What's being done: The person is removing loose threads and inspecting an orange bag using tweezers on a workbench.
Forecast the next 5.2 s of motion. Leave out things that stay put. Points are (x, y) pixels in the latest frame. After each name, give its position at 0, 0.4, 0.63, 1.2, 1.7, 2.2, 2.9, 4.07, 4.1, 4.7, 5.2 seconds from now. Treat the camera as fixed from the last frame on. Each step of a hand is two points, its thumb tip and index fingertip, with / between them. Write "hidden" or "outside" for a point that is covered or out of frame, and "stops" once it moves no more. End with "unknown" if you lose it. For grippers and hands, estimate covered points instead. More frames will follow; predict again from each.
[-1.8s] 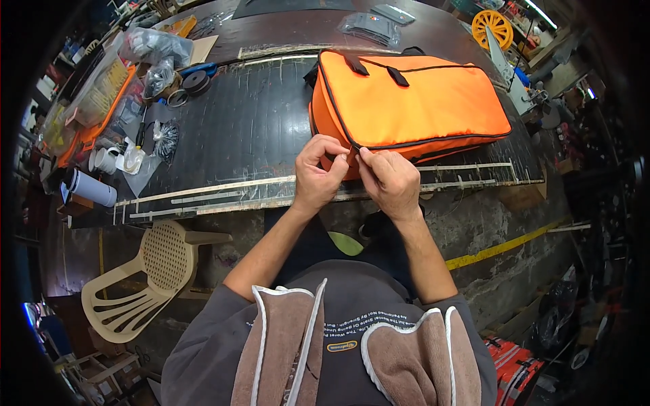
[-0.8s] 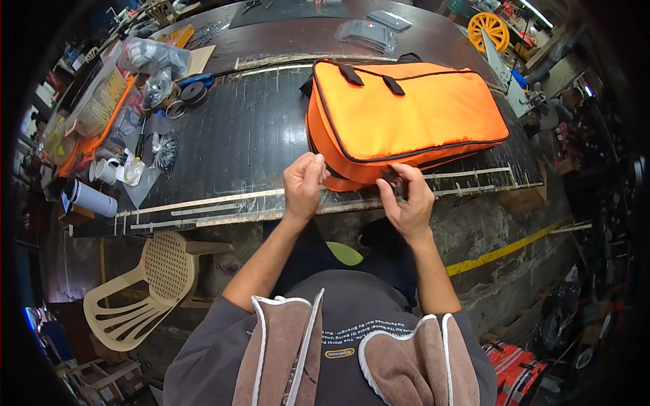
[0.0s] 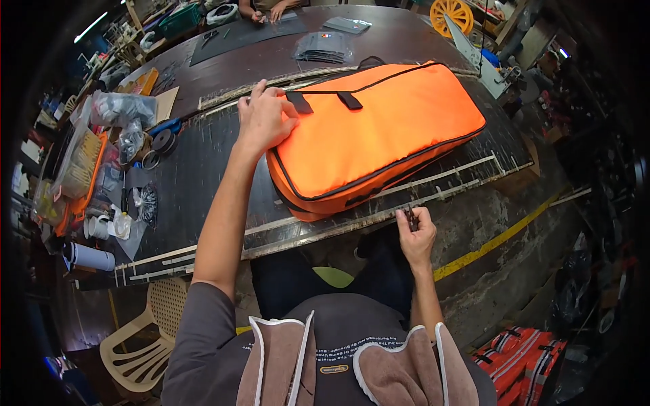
orange bag with black trim: (374, 134) (374, 134) (374, 134) (370, 134) (372, 144) (362, 138) (328, 147) (315, 126) (316, 126) (322, 137) (322, 137)
small metal tweezers (thread snips): (412, 218) (418, 220) (405, 223) (402, 226) (411, 224) (404, 214) (410, 168) (345, 124) (345, 123) (316, 115) (335, 119)
left hand: (291, 120)/(290, 111) (272, 50)/(287, 63) (299, 73)/(283, 69) (293, 75)/(274, 79) (300, 131)/(292, 101) (319, 171)/(306, 165) (202, 102)/(204, 111) (280, 118)/(272, 108) (279, 116)/(273, 107) (279, 140)/(277, 140) (283, 139)/(281, 138)
right hand: (400, 209)/(408, 218) (405, 211)/(413, 219) (391, 214)/(400, 224) (388, 213)/(394, 226) (399, 210)/(404, 224) (394, 202)/(393, 216) (384, 158)/(396, 149) (328, 123)/(338, 106) (326, 122)/(336, 103) (310, 122)/(311, 103) (306, 133)/(300, 123)

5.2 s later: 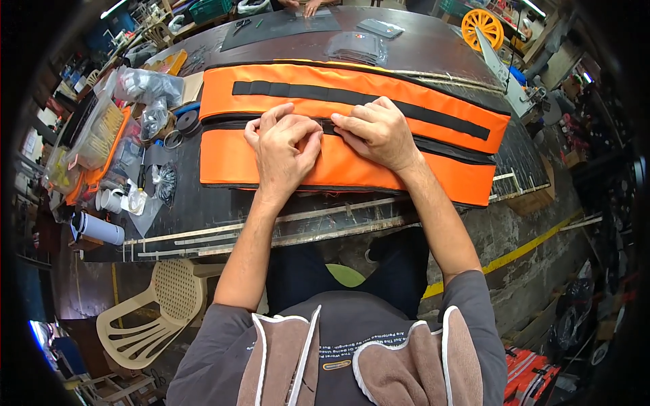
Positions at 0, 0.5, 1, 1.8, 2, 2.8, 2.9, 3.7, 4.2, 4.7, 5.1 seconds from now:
orange bag with black trim: (345, 130) (345, 130) (345, 130) (345, 130) (345, 130) (345, 130) (345, 130) (345, 130) (345, 130) (353, 147) (354, 146)
small metal tweezers (thread snips): (371, 120) (390, 128) (408, 136) (455, 169) (457, 175) (448, 179) (449, 182) (437, 182) (435, 185) (429, 168) (438, 176)
left hand: (316, 133)/(315, 132) (317, 134)/(315, 132) (301, 121)/(303, 120) (394, 162)/(397, 154) (428, 171)/(433, 158) (438, 165)/(438, 158) (437, 164)/(438, 159) (422, 159)/(420, 157) (391, 135)/(391, 135) (392, 148)/(391, 145) (413, 158)/(415, 154)
right hand: (340, 130)/(336, 119) (336, 131)/(335, 121) (391, 133)/(402, 116) (447, 159)/(453, 152) (448, 164)/(448, 162) (440, 167)/(441, 164) (439, 169)/(441, 166) (430, 175)/(439, 174) (424, 173)/(429, 182) (413, 155)/(407, 163) (420, 162)/(419, 172)

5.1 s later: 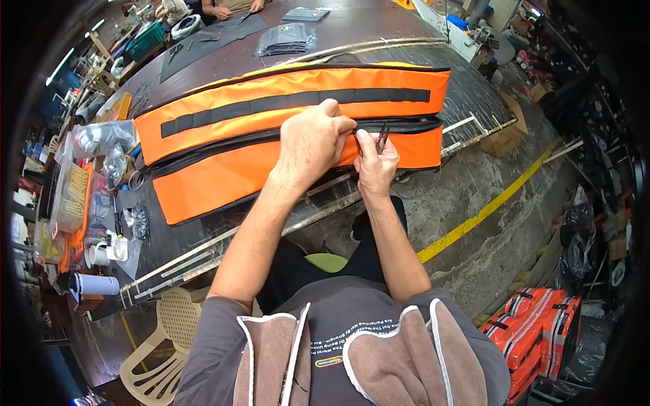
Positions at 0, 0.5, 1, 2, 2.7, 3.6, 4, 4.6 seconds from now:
orange bag with black trim: (297, 135) (300, 145) (298, 145) (291, 139) (286, 134) (271, 123) stops
small metal tweezers (thread snips): (382, 138) (383, 146) (374, 148) (350, 145) (345, 112) (310, 123) hidden hidden
left hand: (345, 128)/(347, 123) (351, 133)/(354, 125) (338, 112)/(334, 110) (328, 100)/(323, 106) (307, 137)/(304, 131) (285, 132)/(283, 129) (285, 128)/(283, 126) (286, 127)/(283, 124)
right hand: (358, 131)/(361, 140) (361, 140)/(359, 146) (362, 144)/(369, 142) (329, 138)/(344, 135) (333, 120)/(340, 122) (307, 130)/(313, 116) (308, 128)/(307, 118) (307, 127)/(303, 116)

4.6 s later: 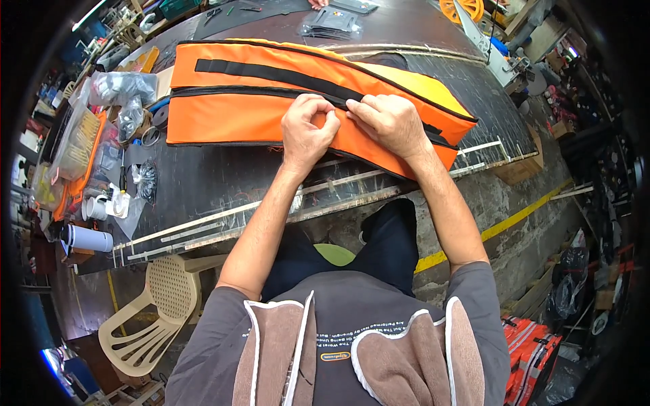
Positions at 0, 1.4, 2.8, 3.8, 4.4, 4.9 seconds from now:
orange bag with black trim: (317, 101) (320, 105) (318, 103) (317, 97) (311, 79) (324, 84)
small metal tweezers (thread snips): hidden (373, 102) hidden (392, 116) (406, 91) (429, 61)
left hand: (330, 111)/(328, 108) (345, 118)/(338, 112) (337, 116)/(334, 113) (257, 109)/(276, 121) (282, 121)/(286, 128) (298, 142)/(300, 145)
right hand: (352, 116)/(352, 104) (361, 112)/(362, 111) (360, 121)/(357, 110) (386, 116)/(393, 99) (404, 87)/(410, 82) (420, 68)/(430, 67)

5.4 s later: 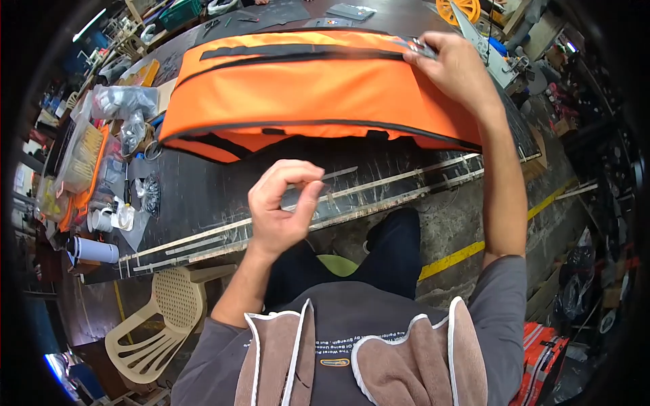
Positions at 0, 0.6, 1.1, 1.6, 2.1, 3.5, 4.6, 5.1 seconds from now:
orange bag with black trim: (325, 91) (339, 75) (341, 80) (346, 83) (343, 87) (338, 85) (332, 118) (332, 139)
small metal tweezers (thread snips): (416, 47) (410, 28) (446, 56) (483, 103) (477, 121) (476, 118) (448, 197) hidden
left hand: (317, 181)/(313, 175) (374, 93)/(370, 90) (375, 106)/(369, 103) (401, 121)/(402, 112) (398, 135)/(399, 133) (371, 138)/(360, 148) (334, 140)/(329, 136) (334, 175)/(329, 174)
right hand: (405, 52)/(420, 47) (405, 38)/(414, 30) (432, 55)/(438, 54) (465, 91)/(463, 98) (458, 107)/(459, 116) (458, 109)/(458, 117) (435, 185)/(430, 187) (486, 172)/(481, 190)

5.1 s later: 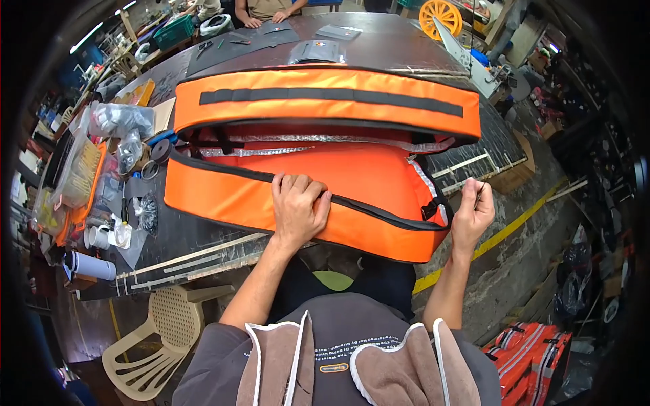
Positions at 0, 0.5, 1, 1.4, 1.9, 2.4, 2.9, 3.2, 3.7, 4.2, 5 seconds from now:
orange bag with black trim: (323, 157) (324, 191) (301, 206) (318, 204) (328, 201) (340, 183) (276, 146) (261, 148) (266, 155) (266, 162) (267, 149)
small metal tweezers (thread snips): hidden hidden hidden hidden hidden hidden (345, 219) (305, 218) (320, 203) (306, 226) (345, 159)
left hand: (326, 192)/(321, 191) (324, 251)/(322, 231) (227, 289)/(228, 279) (214, 285)/(212, 283) (243, 273)/(272, 255) (270, 105)/(263, 100) (254, 200)/(256, 183) (256, 217)/(255, 209) (281, 242)/(283, 236) (282, 250)/(283, 244) (287, 232)/(286, 218)
right hand: (469, 178)/(465, 195) (486, 185)/(483, 203) (488, 208)/(483, 221) (472, 224)/(461, 228) (448, 138)/(433, 142) (452, 208)/(450, 207) (325, 213)/(333, 232) (284, 223)/(286, 230) (298, 205)/(309, 219) (286, 233)/(290, 242) (332, 153)/(332, 151)

